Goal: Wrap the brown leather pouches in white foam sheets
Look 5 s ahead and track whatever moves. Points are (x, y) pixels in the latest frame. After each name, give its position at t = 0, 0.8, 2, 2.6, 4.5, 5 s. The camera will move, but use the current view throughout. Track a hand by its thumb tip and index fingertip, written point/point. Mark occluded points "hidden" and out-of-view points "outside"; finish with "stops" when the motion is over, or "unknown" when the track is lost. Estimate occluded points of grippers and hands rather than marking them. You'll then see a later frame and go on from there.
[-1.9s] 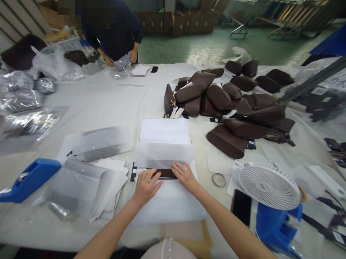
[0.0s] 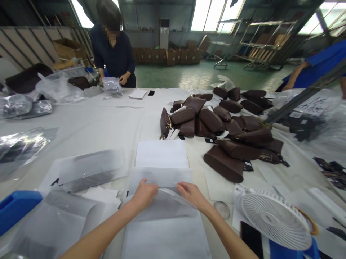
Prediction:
white foam sheet: (163, 196) (161, 190) (158, 188) (156, 198) (164, 169) (163, 167)
left hand: (156, 191)/(157, 193) (157, 177)/(154, 178) (161, 153)/(158, 155) (154, 147)/(154, 149) (158, 153)/(158, 153) (160, 153)/(160, 148)
right hand: (177, 187)/(176, 190) (179, 177)/(179, 181) (175, 178)/(175, 181) (177, 205)/(174, 207) unknown

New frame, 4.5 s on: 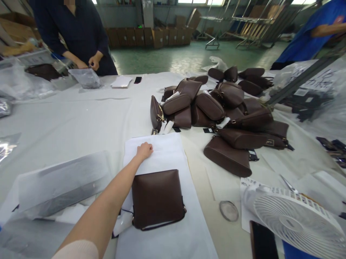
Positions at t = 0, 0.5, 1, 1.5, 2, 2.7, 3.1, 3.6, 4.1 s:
white foam sheet: (159, 167) (159, 166) (159, 164) (156, 196) (157, 197) (153, 197) (156, 193) (158, 195) (153, 189)
left hand: (151, 150)/(151, 150) (153, 150)/(153, 144) (152, 156)/(155, 153) (151, 162)/(150, 160) (159, 186)/(151, 173) (150, 169)/(152, 171) (148, 191)/(157, 181) (148, 190)/(158, 182) (155, 197)/(161, 185)

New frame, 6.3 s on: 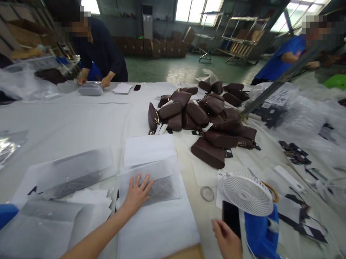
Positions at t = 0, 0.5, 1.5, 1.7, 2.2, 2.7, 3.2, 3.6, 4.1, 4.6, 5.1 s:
brown leather pouch: (152, 184) (152, 184) (152, 184) (152, 184) (152, 184) (152, 184) (152, 184) (152, 184) (152, 184) (158, 183) (156, 177)
white foam sheet: (151, 183) (150, 181) (147, 188) (147, 186) (147, 183) (153, 183) (150, 181) (151, 180) (150, 180) (152, 182) (152, 174)
left hand: (151, 196)/(154, 180) (154, 199)/(157, 183) (137, 192)/(143, 183) (136, 192)/(142, 182) (139, 191)/(144, 182) (143, 195)/(144, 178) (146, 197)/(148, 178) (147, 195)/(150, 176) (147, 190)/(148, 171) (144, 195)/(149, 193) (153, 181)/(150, 174)
right hand: (203, 213)/(202, 214) (163, 176)/(163, 185) (276, 248)/(271, 249) (272, 244)/(270, 250) unknown

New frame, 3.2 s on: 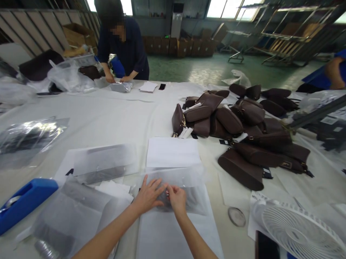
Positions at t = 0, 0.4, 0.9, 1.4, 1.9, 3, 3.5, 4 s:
brown leather pouch: (173, 191) (173, 191) (173, 191) (177, 191) (177, 184) (119, 144) (101, 115) (109, 125)
white foam sheet: (173, 189) (174, 188) (174, 189) (174, 190) (175, 181) (119, 142) (102, 112) (109, 123)
left hand: (163, 202)/(167, 183) (164, 201)/(169, 181) (166, 196)/(168, 176) (161, 200)/(166, 198) (173, 188)/(170, 179) (111, 138)/(111, 136) (88, 117)/(92, 117) (140, 164)/(139, 157)
right hand: (168, 182)/(166, 190) (168, 184)/(166, 190) (176, 200)/(178, 199) (178, 165)/(178, 162) (188, 163)/(187, 163) unknown

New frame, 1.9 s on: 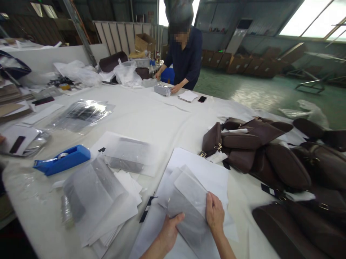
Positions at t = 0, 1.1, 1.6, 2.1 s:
brown leather pouch: (189, 214) (147, 145) (140, 111) (143, 123)
white foam sheet: (189, 210) (148, 144) (141, 109) (144, 121)
left hand: (183, 216)/(181, 202) (142, 136)/(142, 134) (129, 110)/(132, 111) (157, 171)/(158, 163)

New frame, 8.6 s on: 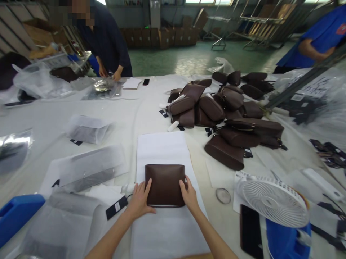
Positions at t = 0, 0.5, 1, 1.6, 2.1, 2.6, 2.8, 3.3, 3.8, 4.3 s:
white foam sheet: (165, 212) (165, 212) (165, 212) (165, 212) (163, 155) (164, 172) stops
left hand: (154, 209)/(149, 178) (154, 201)/(146, 182) (156, 201)/(148, 180) (159, 210)/(152, 187) (160, 206)/(152, 184) (158, 199)/(151, 182) (158, 198)/(153, 182) (160, 203)/(159, 188) (158, 200)/(164, 187) (160, 199)/(166, 187)
right hand: (181, 181)/(184, 175) (195, 192)/(196, 183) (222, 202)/(215, 196) (173, 142)/(172, 139) (172, 144)/(171, 144) (181, 182)/(175, 180) (179, 184)/(176, 186) (183, 191)/(174, 183) (182, 251)/(177, 230) (181, 238)/(182, 244)

